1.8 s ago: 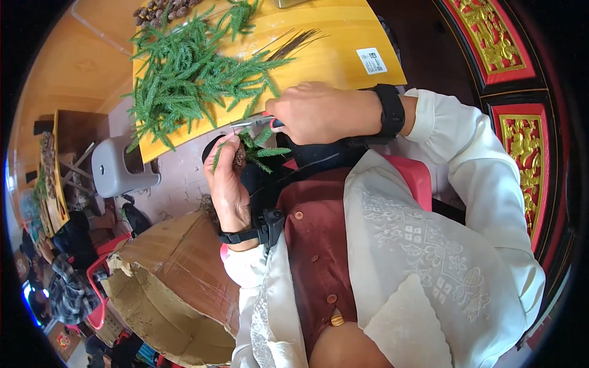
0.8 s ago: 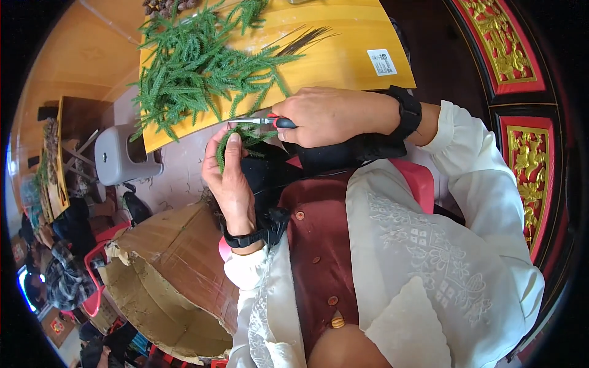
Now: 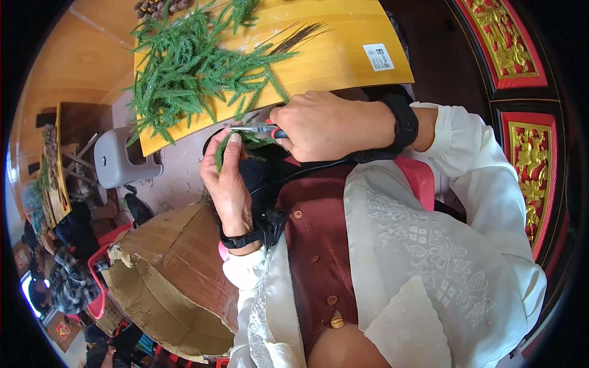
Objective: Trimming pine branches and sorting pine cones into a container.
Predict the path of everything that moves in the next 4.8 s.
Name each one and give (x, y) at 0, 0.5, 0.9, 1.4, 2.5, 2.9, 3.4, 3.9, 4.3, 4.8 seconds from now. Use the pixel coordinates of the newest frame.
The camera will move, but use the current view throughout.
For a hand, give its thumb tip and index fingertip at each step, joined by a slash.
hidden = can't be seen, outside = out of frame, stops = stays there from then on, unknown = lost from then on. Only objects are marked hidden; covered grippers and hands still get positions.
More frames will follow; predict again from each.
red-handled pliers: (268, 130) (269, 124) (272, 118) (268, 116) (262, 114) (257, 115) (267, 123) (281, 51) hidden outside
green pine sprig with cone: (244, 142) (243, 142) (252, 143) (243, 147) (245, 145) (238, 138) (249, 141) (240, 68) hidden hidden
left hand: (234, 136)/(235, 128) (237, 140)/(235, 128) (244, 143)/(243, 133) (230, 140)/(236, 136) (235, 138)/(237, 132) (229, 140)/(223, 131) (240, 142)/(230, 125) (231, 143)/(217, 124) (229, 138)/(226, 127) (228, 140)/(227, 130)
right hand: (284, 144)/(293, 130) (281, 141)/(293, 126) (283, 136)/(296, 125) (280, 136)/(289, 117) (275, 129)/(274, 112) (269, 131)/(274, 116) (279, 134)/(285, 120) (283, 67)/(292, 58) outside outside

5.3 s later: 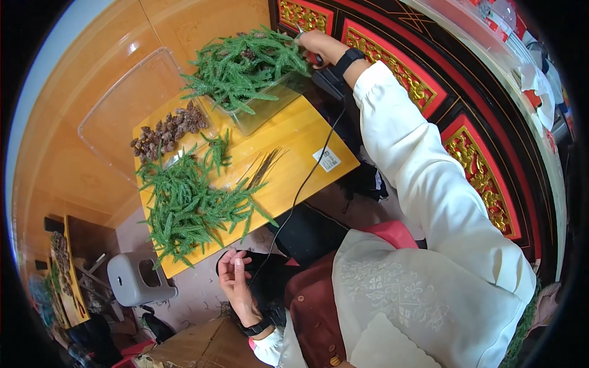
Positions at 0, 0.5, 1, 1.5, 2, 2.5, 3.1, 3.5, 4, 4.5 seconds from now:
red-handled pliers: (310, 48) (296, 46) (294, 38) (303, 141) (301, 137) (309, 141) stops
clear plastic container: (252, 83) (252, 83) (252, 83) (252, 83) (252, 83) (252, 83) (257, 75) (258, 72) (255, 73) (260, 60)
left hand: (238, 258)/(234, 251) (238, 258)/(234, 251) (236, 260)/(233, 253) (249, 262)/(246, 255) (259, 254)/(254, 245) (285, 139)/(277, 115) (271, 92)/(271, 89) (269, 90)/(268, 87) (271, 83)/(271, 86) (260, 66)/(260, 64)
right hand: (291, 41)/(298, 48) (288, 60)/(292, 61) (282, 41)/(289, 41) (302, 151)/(307, 136) (299, 149)/(301, 131) (291, 216)/(289, 205) (286, 246)/(285, 233) (287, 127)/(278, 130) (284, 99)/(272, 112) (284, 80)/(260, 90)

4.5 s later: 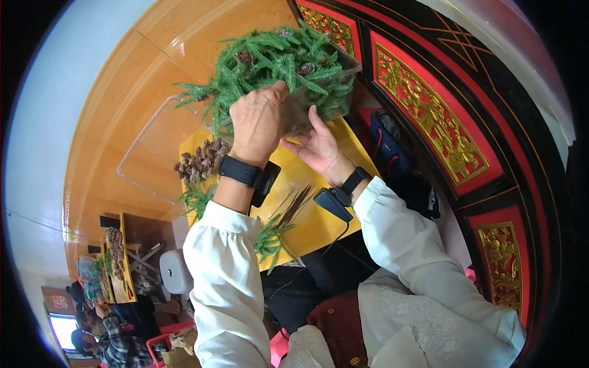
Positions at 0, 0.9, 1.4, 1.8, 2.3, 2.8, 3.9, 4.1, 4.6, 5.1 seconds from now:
clear plastic container: (283, 87) (167, 135) (145, 346) outside hidden outside hidden hidden hidden hidden
left hand: (277, 103)/(276, 101) (114, 151)/(109, 207) outside unknown
right hand: (314, 108)/(292, 117) (218, 132)/(197, 145) (162, 355)/(162, 357) (218, 332)/(223, 328) (260, 263)/(264, 274) (288, 291)/(292, 297) (324, 293)/(325, 287) (324, 291)/(325, 285) stops

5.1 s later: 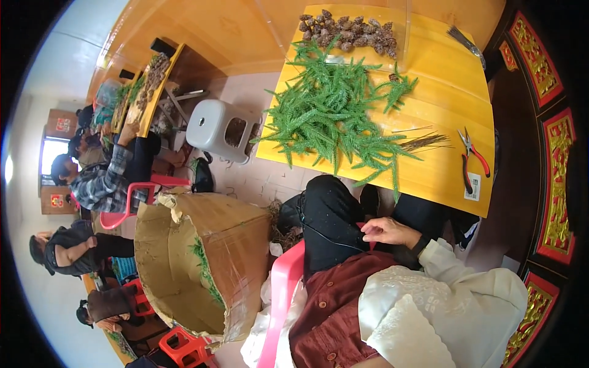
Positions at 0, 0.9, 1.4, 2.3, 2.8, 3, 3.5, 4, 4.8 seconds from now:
red-handled pliers: (472, 157) (472, 157) (472, 157) (472, 157) (472, 157) (472, 157) (464, 146) (472, 148) (463, 160)
clear plastic container: hidden (101, 253) (503, 148) (483, 90) (473, 86) stops
left hand: outside (159, 279)/(133, 271) (437, 219)/(458, 224) (482, 121)/(486, 119) (469, 151)/(482, 134) (394, 168)/(395, 158) (393, 193)/(394, 181) (410, 169)/(411, 155) (412, 144)/(411, 142)
right hand: (365, 240)/(363, 233) (357, 238)/(359, 227) (362, 243)/(368, 232) (373, 240)/(377, 239) (378, 238)/(380, 234) (393, 222)/(400, 216) (457, 160)/(468, 146) (473, 161)/(469, 136) (457, 174)/(467, 152)

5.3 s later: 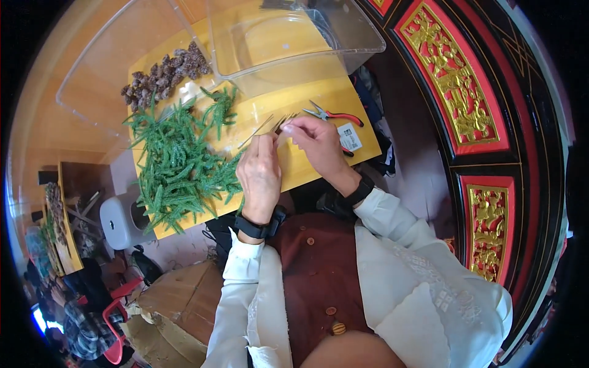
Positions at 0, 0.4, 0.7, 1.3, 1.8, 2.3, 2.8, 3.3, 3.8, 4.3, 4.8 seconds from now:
thin brown wire: (279, 132) (308, 132) (329, 133) (311, 151) (309, 153) (303, 152) (252, 168) (248, 178) (249, 180) (247, 181) (248, 176)
small brown pine cone: hidden hidden hidden hidden hidden (196, 81) (229, 165) (232, 177) stops
left hand: (272, 145)/(272, 141) (242, 146)/(232, 137) (193, 118)/(197, 112) (214, 99)/(211, 97) (216, 91)/(210, 89) (203, 86)/(195, 74) (233, 174)/(220, 153) (239, 185)/(222, 166) (241, 189)/(224, 170) stops
right hand: (286, 132)/(282, 129) (323, 114)/(315, 117) (332, 142)/(326, 147) (319, 157)/(312, 162) (316, 161)/(310, 164) (315, 160)/(308, 160) (267, 173)/(267, 167) (263, 178)/(264, 173) stops

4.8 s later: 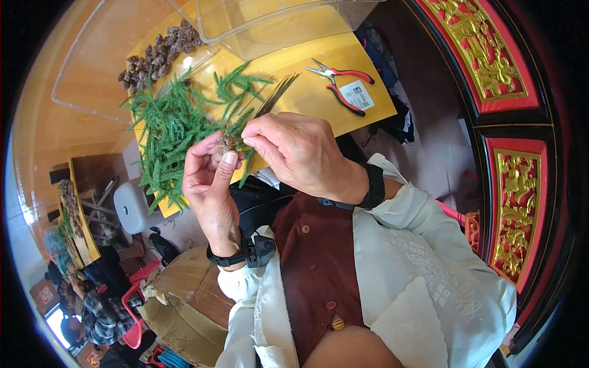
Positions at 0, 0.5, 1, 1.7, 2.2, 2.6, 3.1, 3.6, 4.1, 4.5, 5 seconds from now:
thin brown wire: (239, 139) (233, 159) (234, 154) (243, 151) (246, 159) (251, 153) (253, 168) (255, 157) (256, 153) (256, 150) (261, 157)
small brown pine cone: (227, 144) (228, 152) (225, 153) (232, 154) (237, 170) (241, 164) (245, 180) (253, 171) (258, 165) (258, 158) (259, 163)
left hand: (232, 154)/(217, 137) (207, 154)/(217, 145) (204, 157)/(215, 141) (209, 155)/(223, 144) (215, 164)/(229, 160) (220, 159)/(233, 152) (224, 174)/(246, 169) (247, 167)/(236, 143) (253, 160)/(249, 148) (249, 151)/(261, 154) (254, 156)/(261, 156)
right hand: (255, 140)/(257, 134) (248, 153)/(245, 148) (249, 156)/(248, 151) (256, 144)/(256, 143) (259, 152)/(262, 149) (265, 152)/(267, 150) (264, 157)/(268, 157) (265, 149)/(259, 138) (253, 154)/(253, 156) (262, 143)/(262, 148) (270, 157)/(264, 149)

